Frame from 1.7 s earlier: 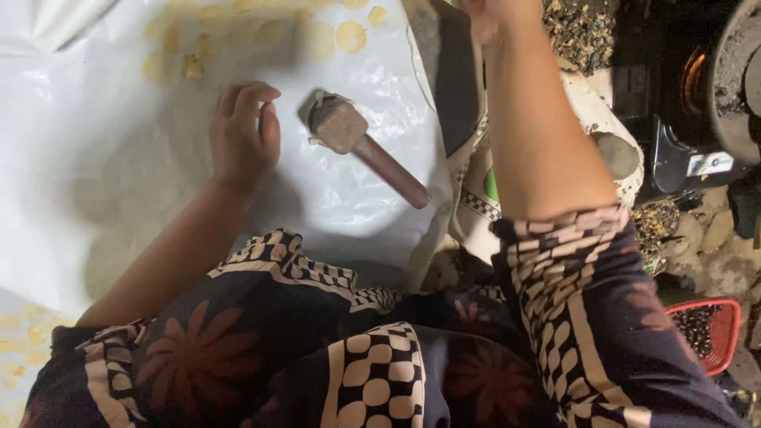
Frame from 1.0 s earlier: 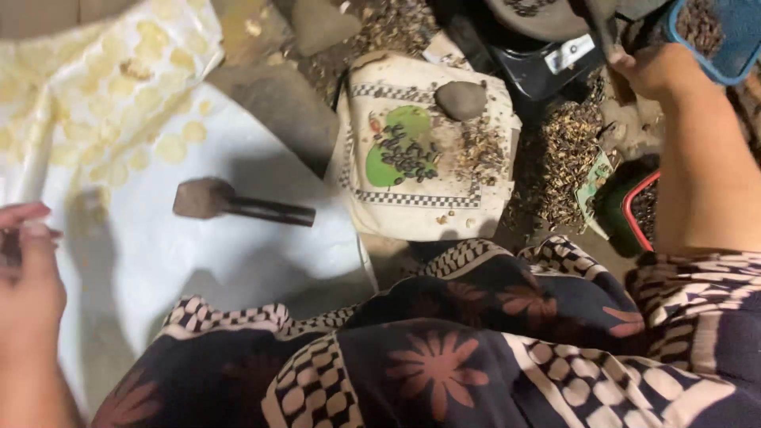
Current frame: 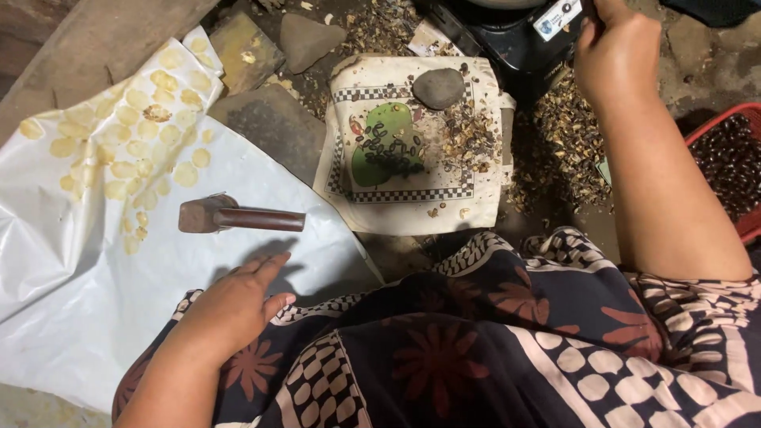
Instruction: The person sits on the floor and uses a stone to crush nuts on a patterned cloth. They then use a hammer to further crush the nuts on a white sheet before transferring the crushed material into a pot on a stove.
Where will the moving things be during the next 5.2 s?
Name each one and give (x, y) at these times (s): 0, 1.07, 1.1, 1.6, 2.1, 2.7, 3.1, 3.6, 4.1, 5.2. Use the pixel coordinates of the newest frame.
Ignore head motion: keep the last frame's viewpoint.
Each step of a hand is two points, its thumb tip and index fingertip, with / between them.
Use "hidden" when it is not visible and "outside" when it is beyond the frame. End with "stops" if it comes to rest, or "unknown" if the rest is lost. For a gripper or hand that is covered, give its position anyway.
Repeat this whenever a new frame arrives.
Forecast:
round grey stone: (439, 88) (439, 88) (439, 88) (439, 88) (439, 88) (439, 88) (468, 92) (461, 129) (454, 133) (446, 125)
slotted ladle with wooden handle: (590, 10) (634, 8) (631, 8) hidden hidden hidden (551, 47) stops
left hand: (291, 297)/(288, 253) (293, 297)/(291, 259) (293, 298)/(290, 261) (292, 293)/(293, 252) (324, 214)/(325, 216) (420, 176)/(406, 126) (425, 162)/(420, 154) (428, 144)/(422, 138) (428, 136)/(421, 133) (416, 140)/(404, 120)
right hand: (598, 23)/(586, 16) outside/(628, 10) outside/(623, 5) (617, 20)/(617, 19) (524, 62)/(517, 77) (450, 119)/(447, 86) (458, 98)/(465, 81) (451, 137)/(452, 111) (450, 147)/(450, 122) (437, 137)/(435, 111)

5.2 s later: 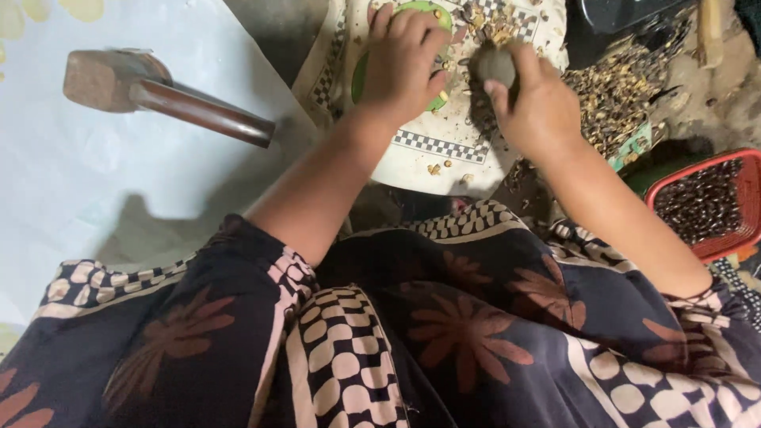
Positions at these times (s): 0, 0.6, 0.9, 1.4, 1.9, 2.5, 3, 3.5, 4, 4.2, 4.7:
round grey stone: (496, 69) (482, 47) (476, 77) (478, 43) (479, 44) (464, 62) (466, 23) (459, 28) (452, 26) (450, 58) (458, 21)
left hand: (448, 73)/(447, 40) (438, 58)/(439, 48) (452, 64)/(447, 51) (433, 51)/(434, 32) (441, 53)/(438, 38) (438, 52)/(435, 41) (419, 45)/(421, 29) (426, 49)/(426, 28) (416, 40)/(412, 31) (429, 41)/(426, 31) (418, 46)/(419, 32)
right hand: (487, 83)/(502, 46) (478, 62)/(494, 34) (472, 91)/(486, 59) (468, 60)/(487, 31) (472, 64)/(492, 26) (464, 74)/(476, 41) (459, 37)/outside (453, 46)/(475, 7) (449, 51)/(463, 25) (456, 77)/(460, 45) (450, 41)/(470, 6)

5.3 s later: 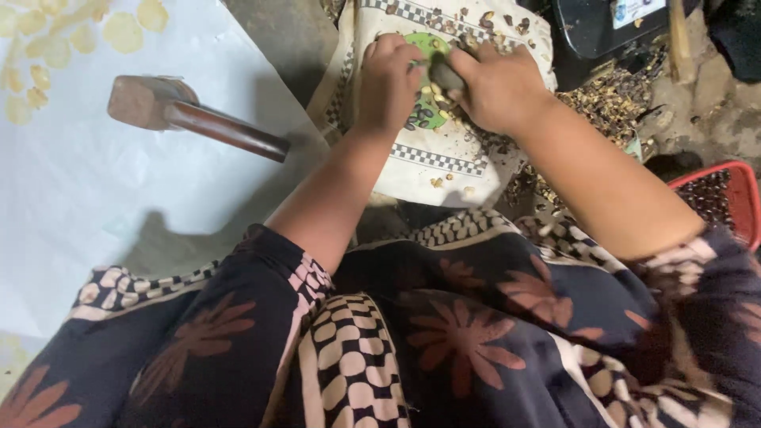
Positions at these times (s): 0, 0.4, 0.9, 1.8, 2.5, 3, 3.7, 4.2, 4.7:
round grey stone: (447, 76) (431, 66) (438, 66) (496, 59) stops
left hand: (427, 67)/(424, 52) (414, 70)/(416, 44) (414, 68)/(419, 56) (427, 59)/(444, 61) (427, 103)/(437, 104) (422, 51)/(420, 70) (430, 78)/(440, 72) (436, 71)/(421, 72) (431, 78)/(427, 85)
right hand: (460, 91)/(459, 62) (447, 78)/(440, 51) (448, 80)/(450, 60) (518, 112)/(507, 107) (496, 123)/(488, 129) (481, 114)/(461, 110) (458, 119)/(446, 112) (457, 96)/(452, 89) (454, 151)/(451, 149)

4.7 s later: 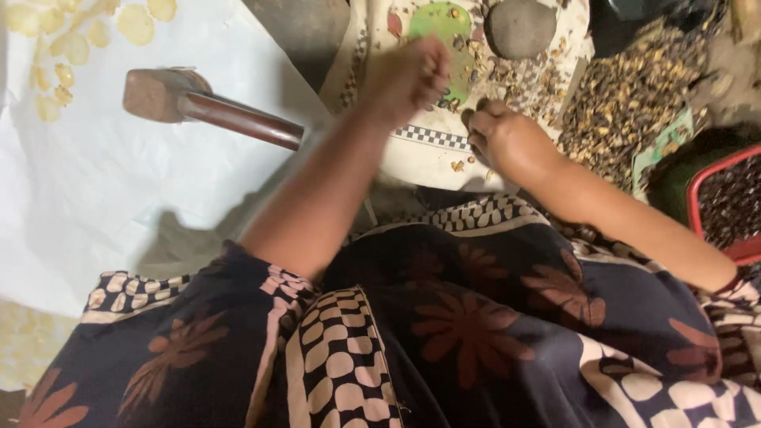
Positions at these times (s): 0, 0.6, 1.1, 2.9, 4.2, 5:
hammer with dark brown handle: (202, 107) (202, 107) (217, 101) (197, 32) (153, 52) (115, 45)
left hand: (444, 55)/(439, 63) outside (79, 83)/(96, 69) (148, 74)/(117, 69) (113, 97)/(100, 100) (86, 115)/(74, 107)
right hand: (472, 134)/(468, 132) outside (199, 133)/(224, 107) (175, 61)/(201, 44) (123, 77)/(135, 62) (95, 76)/(107, 58)

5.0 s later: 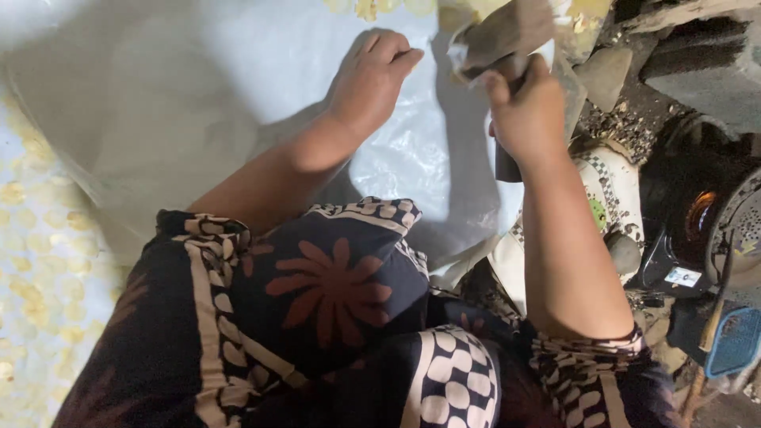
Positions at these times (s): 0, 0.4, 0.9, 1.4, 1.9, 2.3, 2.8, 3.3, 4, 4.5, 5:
hammer with dark brown handle: (507, 65) (514, 61) (471, 63) (580, 64) (461, 17) (475, 17) (415, 36) (539, 57) (368, 45) (416, 49) (363, 21)
left hand: (410, 58)/(417, 49) (426, 46)/(423, 47) (393, 46)/(398, 36) (405, 39)/(412, 16) (363, 49)/(369, 34) (377, 44)/(371, 42) (331, 61)/(329, 49) (354, 48)/(342, 31) (301, 66)/(314, 51) (308, 36)/(306, 28) (270, 64)/(273, 27)
right hand: (492, 75)/(511, 76) (505, 73)/(517, 72) (457, 76)/(485, 65) outside/(630, 22) (450, 30)/(473, 34) (463, 22)/(477, 40) (404, 59)/(430, 54) outside/(544, 20) (366, 65)/(393, 63) outside (343, 33)/(368, 22)

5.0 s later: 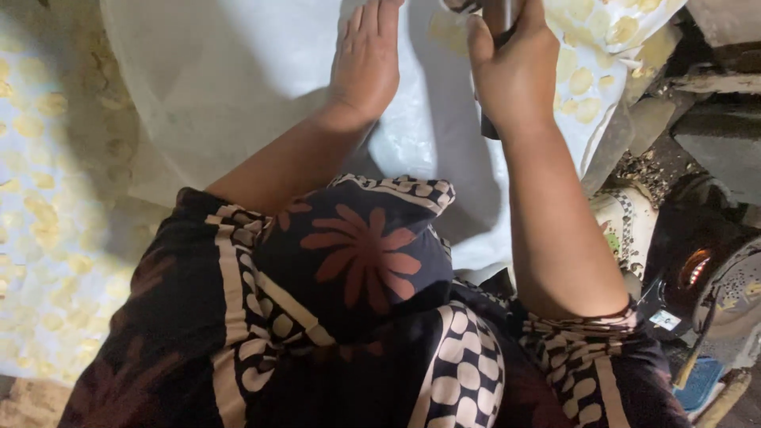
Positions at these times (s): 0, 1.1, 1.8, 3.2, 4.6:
hammer with dark brown handle: (497, 21) (538, 185) stops
slotted ladle with wooden handle: (708, 319) outside (753, 371) (756, 390) hidden
left hand: (382, 40)/(398, 5) (381, 68)/(406, 50) (548, 351)/(554, 314) (552, 325)/(562, 285) (541, 329)/(552, 307)
right hand: (473, 29)/(496, 23) (733, 358)/(736, 354) (710, 379)/(723, 371) (717, 390)/(750, 388) (683, 343)/(679, 350)

